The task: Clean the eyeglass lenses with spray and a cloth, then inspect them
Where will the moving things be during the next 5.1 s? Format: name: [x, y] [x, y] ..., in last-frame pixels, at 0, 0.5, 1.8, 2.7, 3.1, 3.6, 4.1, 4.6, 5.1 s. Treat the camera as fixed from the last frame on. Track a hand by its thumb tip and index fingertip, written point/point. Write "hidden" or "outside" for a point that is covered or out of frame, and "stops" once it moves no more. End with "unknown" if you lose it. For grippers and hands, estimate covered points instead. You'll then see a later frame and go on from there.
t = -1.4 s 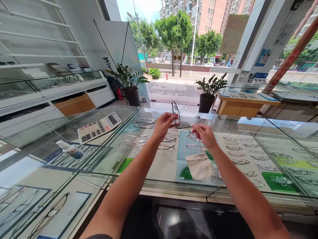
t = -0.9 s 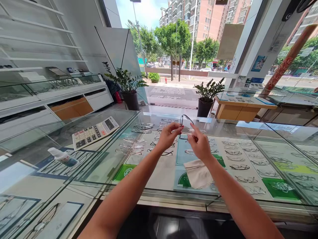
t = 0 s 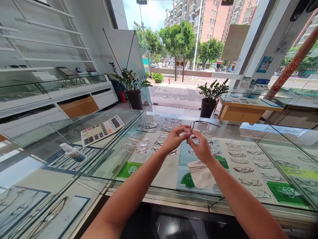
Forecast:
thin dark-framed eyeglasses: [194, 131] [199, 131] [205, 128] [196, 131] stops
small white spray bottle: [74, 153] [74, 153] [149, 133] [181, 130] [181, 130] [180, 130] [181, 129] [179, 128] [179, 131]
left hand: [192, 133]/[190, 135] [136, 142]/[131, 137] [138, 112]/[154, 133] [180, 118]/[184, 131] [181, 118]/[185, 133] [186, 123]/[183, 133] [190, 129]/[183, 133] [184, 121]/[181, 130] [178, 118]/[181, 134]
right hand: [187, 137]/[186, 135] [195, 133]/[193, 131] [201, 129]/[197, 128] [194, 131]/[190, 136] [195, 130]/[191, 136] [195, 130]/[191, 135] [195, 130]/[191, 135] [195, 130]/[191, 135] [193, 132]/[189, 137]

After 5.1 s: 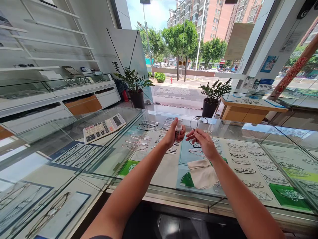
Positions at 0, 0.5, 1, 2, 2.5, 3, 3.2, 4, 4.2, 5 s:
thin dark-framed eyeglasses: [195, 131] [192, 133] [200, 129] [200, 130] [203, 131] [203, 129] [204, 128] [204, 128] [203, 128] [204, 125]
small white spray bottle: [178, 130] [180, 132] [143, 137] [74, 148] stops
beige cleaning cloth: [202, 173] [202, 173] [202, 173] [202, 173] [202, 173] [206, 175] [204, 174] [194, 177] [191, 176] [186, 126]
left hand: [179, 117]/[181, 134] [184, 123]/[182, 137] [193, 132]/[184, 143] [86, 151]/[79, 147] [102, 153]/[86, 146] [203, 170]/[199, 163] [201, 169]/[199, 162] [191, 160]/[184, 168] [186, 161]/[182, 168] [181, 116]/[182, 119]
right hand: [193, 131]/[189, 137] [190, 134]/[186, 141] [200, 127]/[194, 130] [200, 129]/[196, 131] [204, 126]/[199, 128] [204, 126]/[200, 129] [204, 126]/[199, 128] [204, 125]/[199, 128] [204, 125]/[199, 128] [207, 124]/[201, 128]

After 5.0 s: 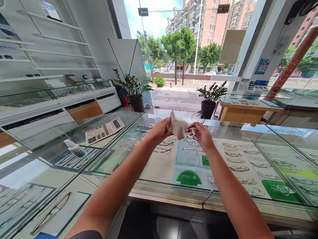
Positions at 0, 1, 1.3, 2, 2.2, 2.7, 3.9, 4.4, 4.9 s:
thin dark-framed eyeglasses: [194, 125] [184, 130] [183, 131] [182, 131] [182, 132] [182, 133] [183, 133] [183, 132] [180, 135]
beige cleaning cloth: [177, 126] [176, 124] [176, 126] [178, 128] [179, 129] [177, 130] [177, 133] [178, 132] [177, 134]
right hand: [195, 124]/[191, 127] [184, 132]/[180, 137] [184, 132]/[180, 137] [181, 135]/[178, 141] [181, 135]/[178, 141] [180, 135]/[178, 143] [183, 135]/[181, 141] [184, 134]/[182, 140] [180, 136]/[178, 144]

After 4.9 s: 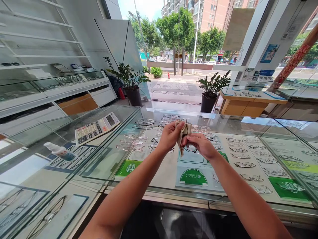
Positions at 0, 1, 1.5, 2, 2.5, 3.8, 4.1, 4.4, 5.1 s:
thin dark-framed eyeglasses: [187, 134] [190, 131] [197, 123] [197, 124] stops
beige cleaning cloth: [183, 134] [185, 134] [190, 139] [193, 142] [189, 141] [192, 139] [190, 138] stops
left hand: [185, 122]/[183, 132] [183, 120]/[184, 128] [191, 127]/[191, 136] [195, 134]/[194, 143] [193, 130]/[195, 134] [199, 139]/[198, 137] [199, 135]/[195, 135] [194, 130]/[193, 134] [200, 137]/[197, 134]
right hand: [187, 136]/[184, 145] [193, 131]/[189, 137] [200, 124]/[196, 126] [200, 124]/[196, 127] [195, 128]/[189, 130] [198, 126]/[192, 127] [195, 126]/[189, 127] [197, 125]/[185, 128] [196, 126]/[192, 129]

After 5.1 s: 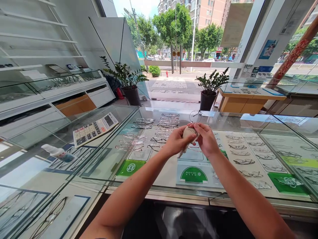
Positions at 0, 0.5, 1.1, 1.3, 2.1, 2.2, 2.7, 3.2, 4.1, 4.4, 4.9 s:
thin dark-framed eyeglasses: [194, 124] [194, 124] [192, 124] [195, 123] [199, 120] [199, 120] [199, 121] [206, 119] [216, 116] [222, 105] [204, 88]
beige cleaning cloth: [188, 136] [190, 136] [186, 138] [190, 136] [183, 134] [183, 133] [191, 126] [196, 131] [195, 168] stops
left hand: [199, 135]/[196, 132] [193, 130]/[194, 135] [191, 126]/[194, 130] [193, 130]/[195, 134] [181, 119]/[185, 127] [179, 118]/[184, 124] [193, 129]/[197, 123] [197, 136]/[204, 129] [201, 126]/[200, 101] [209, 114]/[213, 81] [201, 102]/[193, 77]
right hand: [194, 124]/[190, 127] [195, 124]/[192, 126] [193, 126]/[188, 127] [195, 124]/[191, 125] [202, 120]/[199, 119] [202, 120]/[199, 119] [196, 123]/[194, 123] [204, 121]/[201, 121] [219, 112]/[217, 119] [222, 102]/[220, 110] [237, 79]/[223, 81]

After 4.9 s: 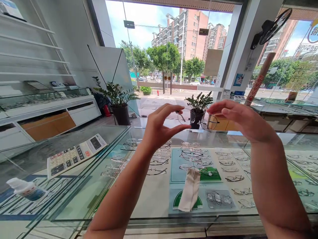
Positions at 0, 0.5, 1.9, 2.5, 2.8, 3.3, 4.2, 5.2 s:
thin dark-framed eyeglasses: [194, 118] [193, 113] stops
left hand: [192, 129]/[185, 110] [188, 124]/[178, 104] [188, 119]/[178, 106] [188, 119]/[176, 108] stops
right hand: [216, 114]/[207, 113] [202, 127]/[206, 109] [203, 118]/[208, 105] [205, 118]/[208, 105] [204, 118]/[206, 106] stops

